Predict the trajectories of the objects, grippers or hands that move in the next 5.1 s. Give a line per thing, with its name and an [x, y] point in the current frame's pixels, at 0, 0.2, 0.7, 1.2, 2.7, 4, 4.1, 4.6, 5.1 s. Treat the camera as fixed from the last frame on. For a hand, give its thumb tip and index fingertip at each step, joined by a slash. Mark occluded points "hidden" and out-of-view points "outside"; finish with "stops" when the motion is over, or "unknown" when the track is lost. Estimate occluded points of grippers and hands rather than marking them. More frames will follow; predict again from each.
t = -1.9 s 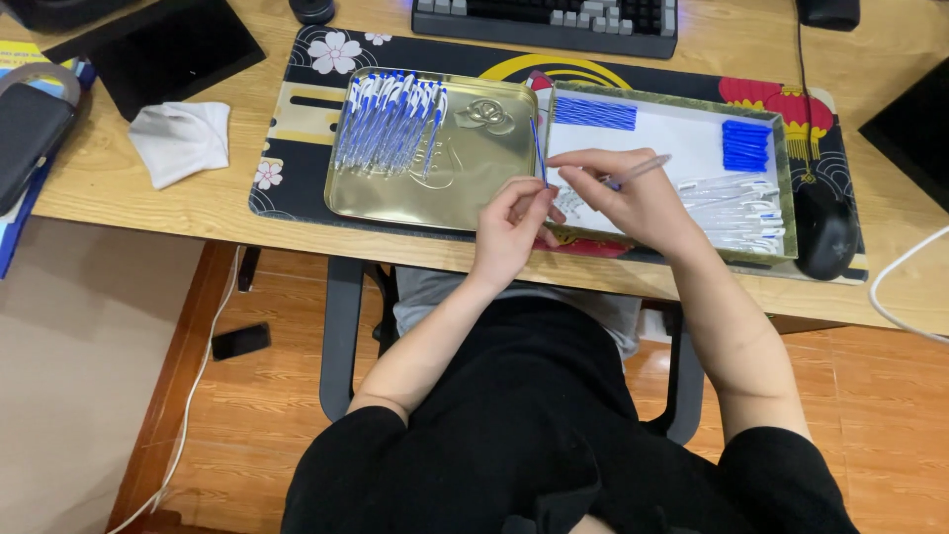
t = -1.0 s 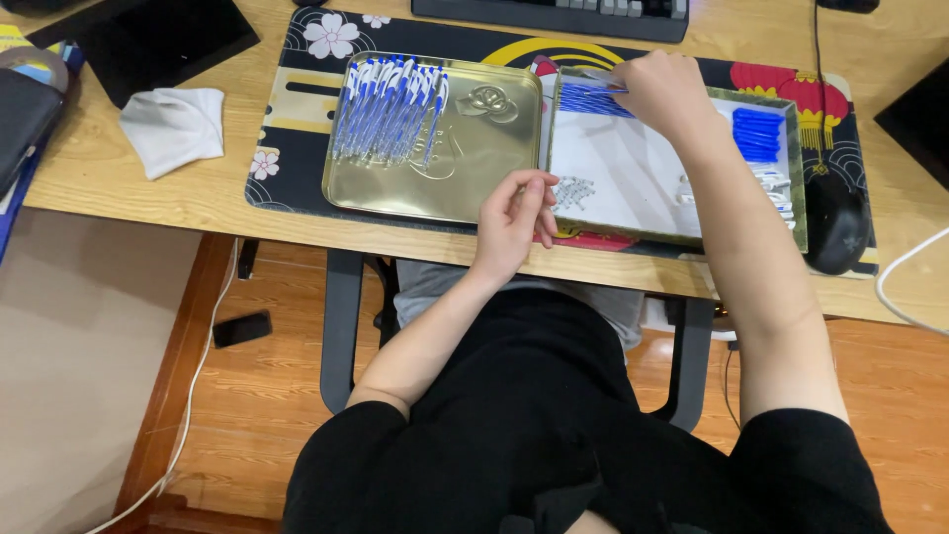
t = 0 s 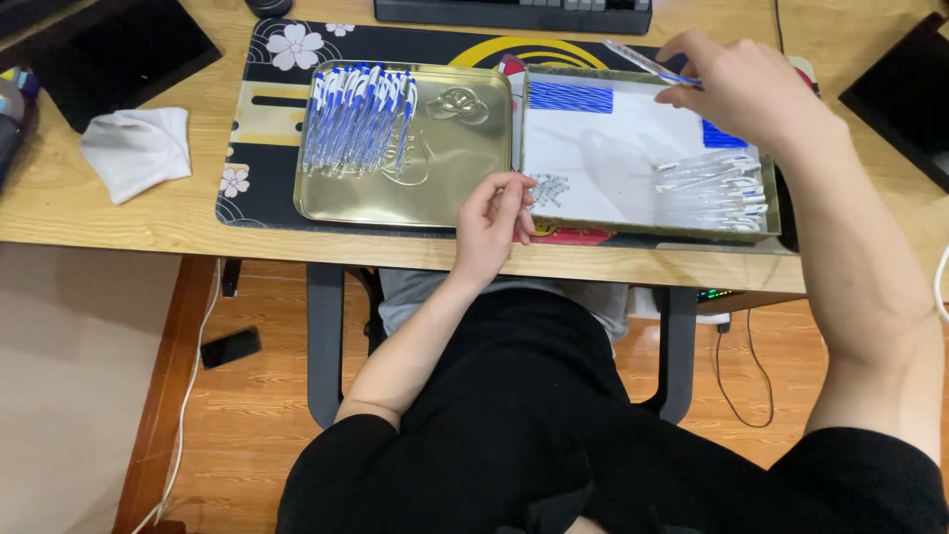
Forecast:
clear pen barrel with white clip: [641, 61] [664, 93] [701, 160] [705, 170] hidden hidden hidden hidden hidden
thin blue ink refill: [676, 79] [710, 82] [752, 145] [748, 148] [688, 196] [623, 219] [626, 220] [599, 232] [566, 241]
clear pen barrel with white clip: hidden hidden hidden hidden [499, 157] [552, 223] [547, 224] [531, 215] [524, 189]
blue pen push plunger: hidden hidden hidden hidden [535, 129] [567, 190] [564, 186] [538, 160] [498, 150]
left hand: [516, 186]/[533, 188] [519, 185]/[533, 188] [521, 187]/[538, 189] [525, 188]/[539, 190] [477, 185]/[490, 154] [564, 250]/[569, 212] [559, 236]/[568, 204] [539, 201]/[543, 178] [522, 185]/[516, 161]
right hand: [665, 101]/[669, 58] [699, 104]/[715, 84] [735, 179]/[741, 174] [740, 181]/[735, 178] [652, 194]/[635, 203] [629, 202]/[594, 230] [631, 203]/[597, 226] [578, 217]/[561, 211] [542, 217]/[532, 195]

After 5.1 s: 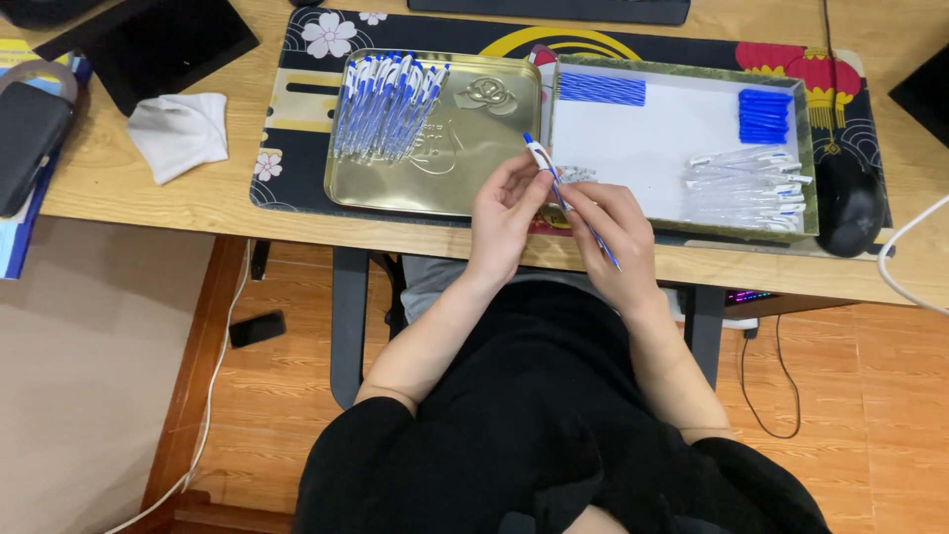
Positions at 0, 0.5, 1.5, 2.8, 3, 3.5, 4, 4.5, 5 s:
thin blue ink refill: [593, 233] [602, 231] [630, 222] [607, 238] [608, 237] [633, 213] [643, 214] [629, 223] [656, 198]
clear pen barrel with white clip: [552, 179] [552, 186] [568, 203] [565, 202] [565, 201] [575, 213] stops
blue pen push plunger: [528, 139] [537, 146] [555, 158] [543, 150] [545, 152] [573, 183] [582, 187] [566, 182] [610, 204]
left hand: [551, 175]/[545, 152] [552, 178]/[543, 153] [569, 197]/[561, 169] [564, 190]/[556, 163] [562, 190]/[555, 164] [580, 215]/[572, 181] [586, 221]/[577, 187] [575, 214]/[569, 181] [595, 223]/[586, 196]
right hand: [570, 208]/[561, 185] [576, 208]/[562, 189] [597, 203]/[596, 198] [574, 204]/[571, 200] [575, 203]/[572, 199] [591, 200]/[588, 197] [597, 206]/[596, 199] [587, 210]/[586, 211] [632, 199]/[604, 196]

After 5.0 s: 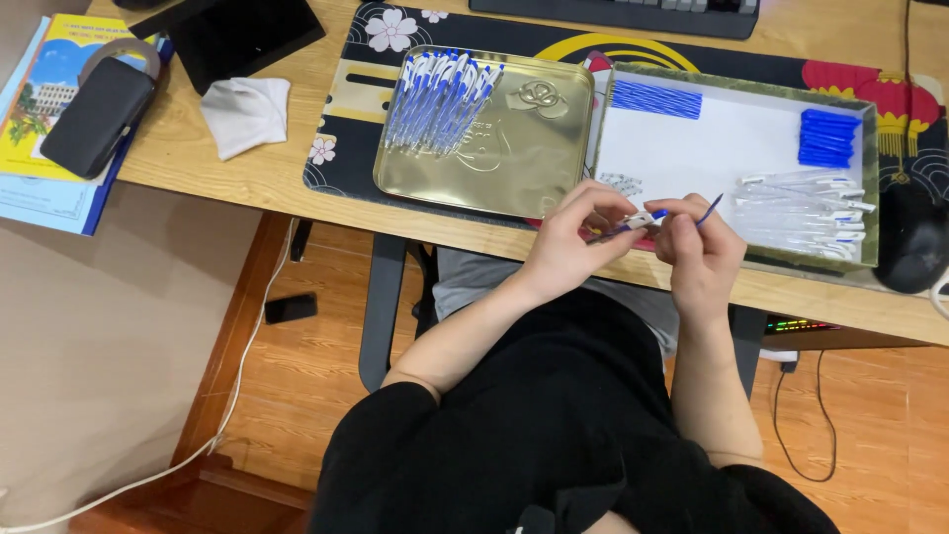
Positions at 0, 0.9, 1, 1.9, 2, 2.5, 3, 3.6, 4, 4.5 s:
thin blue ink refill: [706, 212] [944, 113] [935, 78] [816, 113] [814, 108] [657, 259] [704, 233] [710, 177] [891, 121] [748, 175]
clear pen barrel with white clip: [623, 227] [653, 243] [659, 242] [660, 243] [659, 243] [633, 232] [636, 203] [676, 155] [866, 87] [765, 120]
blue pen push plunger: [657, 215] [858, 104] [868, 87] [829, 123] hidden hidden hidden hidden hidden hidden
thin blue ink refill: hidden hidden hidden hidden hidden [634, 240] [643, 209] [655, 187] [673, 203] [656, 190]
small metal spring: hidden hidden hidden hidden hidden hidden hidden hidden [692, 180] [672, 159]
left hand: [640, 232]/[634, 205] [646, 249]/[654, 238] [652, 249]/[660, 239] [652, 252]/[662, 240] [652, 251]/[664, 242] [623, 218]/[629, 192] [595, 182]/[598, 152] [636, 218]/[641, 200] [647, 239]/[655, 231] [639, 228]/[648, 215]
right hand: [681, 212]/[652, 207] [870, 101]/[856, 93] [876, 76]/[871, 73] [825, 125]/[827, 111] [819, 120]/[825, 111] [641, 266]/[625, 249] [675, 244]/[665, 209] [660, 180]/[658, 172] [823, 114]/[815, 113] [674, 158]/[674, 148]

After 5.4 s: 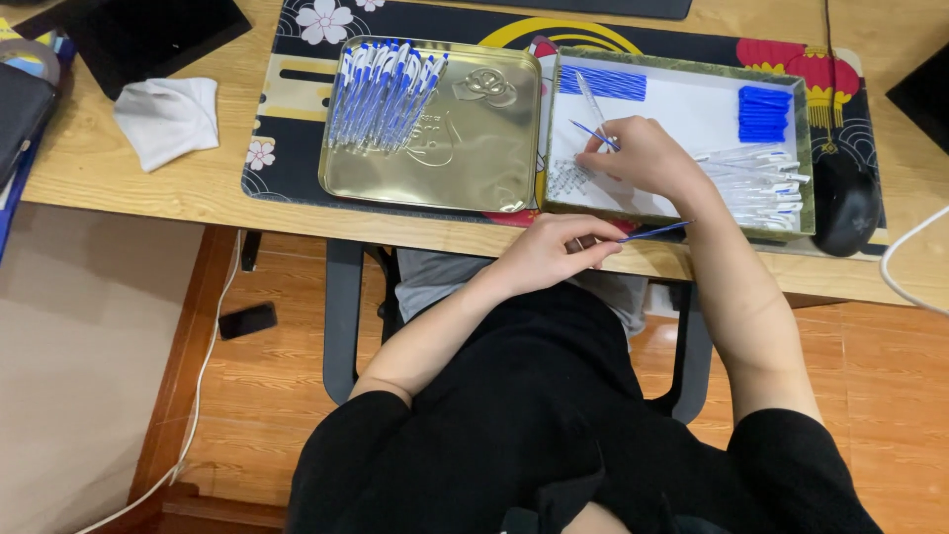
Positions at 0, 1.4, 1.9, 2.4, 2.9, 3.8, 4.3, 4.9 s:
thin blue ink refill: [593, 133] [606, 66] [633, 66] [668, 67] [788, 157] [755, 188] [757, 186] [781, 162]
clear pen barrel with white clip: [593, 107] [599, 42] [583, 48] [669, 26] [758, 142] [747, 198] hidden hidden
thin blue ink refill: [649, 233] [591, 73] [587, 73] hidden hidden hidden hidden hidden
left hand: [614, 249]/[626, 238] [588, 211]/[601, 220] [588, 213]/[602, 221] [590, 214]/[603, 223] [593, 217]/[606, 224] [597, 218]/[608, 226] [597, 219]/[609, 226] [422, 133]/[418, 119]
right hand: [586, 162]/[591, 160] [617, 69]/[624, 68] [598, 73]/[609, 67] [690, 72]/[690, 64] [770, 165]/[774, 157] [752, 208]/[751, 207] [745, 216]/[750, 197] [764, 172]/[743, 186]

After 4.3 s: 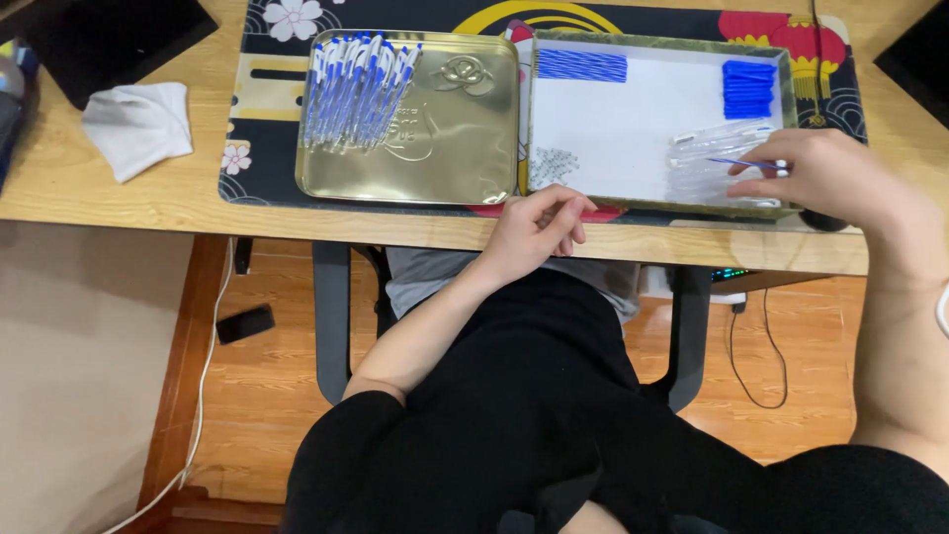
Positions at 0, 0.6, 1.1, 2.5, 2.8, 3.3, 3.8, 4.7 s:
thin blue ink refill: [744, 163] [766, 137] [725, 134] [645, 179] [627, 174] [604, 175] [610, 195] [568, 228]
clear pen barrel with white clip: hidden hidden hidden [566, 178] [556, 182] [552, 183] [538, 182] [529, 175]
blue pen push plunger: hidden hidden hidden [588, 160] [574, 155] [569, 160] [516, 129] [510, 135]
left hand: [580, 206]/[592, 213] [399, 126]/[395, 112] [401, 141]/[393, 119] [563, 192]/[560, 172] [565, 201]/[560, 164] [537, 179]/[547, 170] [532, 166]/[535, 143] [523, 161]/[524, 143]
right hand: [733, 195]/[737, 175] [749, 149]/[729, 165] [704, 151]/[682, 171] [639, 167]/[591, 141] [619, 169]/[580, 158] [596, 169]/[567, 173] [605, 188]/[563, 169] [536, 189]/[524, 169]

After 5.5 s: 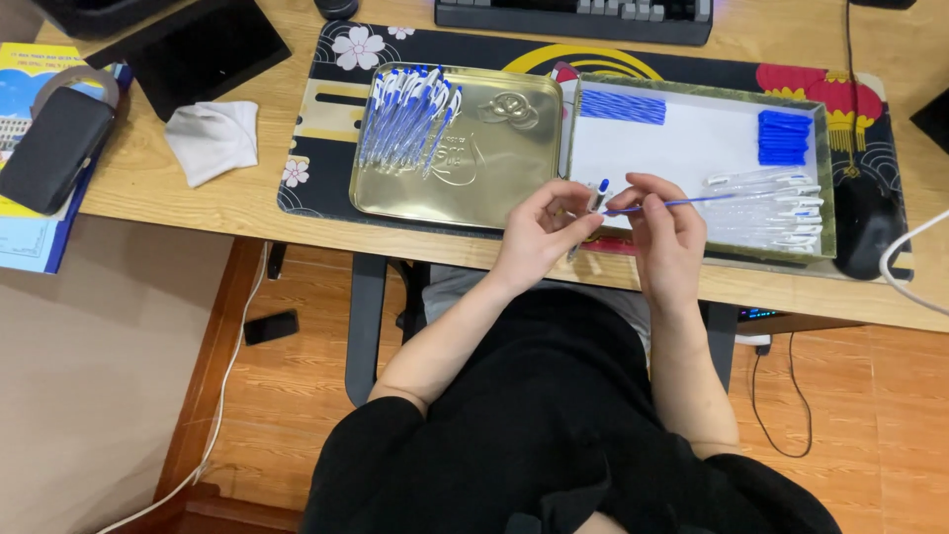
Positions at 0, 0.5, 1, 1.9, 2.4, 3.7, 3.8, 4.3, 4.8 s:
thin blue ink refill: [670, 203] [681, 216] [731, 222] [829, 82] [813, 92] [718, 230] [744, 227] [713, 207] [798, 133]
clear pen barrel with white clip: [589, 218] [595, 217] [618, 230] [634, 247] [633, 251] [620, 216] [637, 210] [672, 175] [723, 94]
blue pen push plunger: [603, 185] [624, 199] [657, 207] [811, 93] hidden hidden hidden hidden hidden
thin blue ink refill: hidden hidden hidden hidden hidden [628, 218] [634, 211] [635, 199] [632, 192]
left hand: [598, 219]/[587, 187] [608, 224]/[601, 199] [623, 241]/[632, 210] [625, 256]/[641, 240] [629, 261]/[643, 245] [566, 201]/[590, 197] [576, 206]/[594, 199] [597, 220]/[607, 204] [608, 235]/[616, 224]
right hand: [648, 193]/[630, 178] [619, 206]/[619, 192] [667, 201]/[665, 194] [807, 100]/[809, 96] [806, 100]/[829, 124] [658, 222]/[654, 202] [672, 210]/[673, 191] [648, 189]/[640, 180] [694, 108]/[686, 109]

